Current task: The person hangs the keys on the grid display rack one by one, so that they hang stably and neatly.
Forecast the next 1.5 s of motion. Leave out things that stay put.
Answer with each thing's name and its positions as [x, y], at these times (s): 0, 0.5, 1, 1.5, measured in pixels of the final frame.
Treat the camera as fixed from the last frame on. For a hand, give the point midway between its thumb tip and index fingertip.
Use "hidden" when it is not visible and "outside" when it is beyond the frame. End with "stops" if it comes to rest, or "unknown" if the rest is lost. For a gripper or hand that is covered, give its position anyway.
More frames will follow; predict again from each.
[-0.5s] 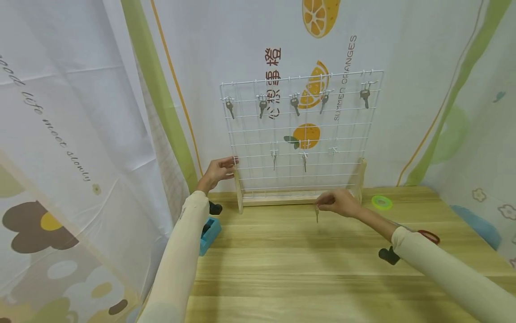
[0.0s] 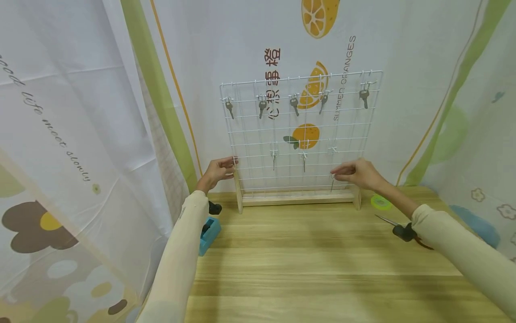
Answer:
small silver key: [333, 181] [341, 161] [335, 158] [333, 158]
right hand: [335, 176] [343, 153] [337, 151] [335, 151]

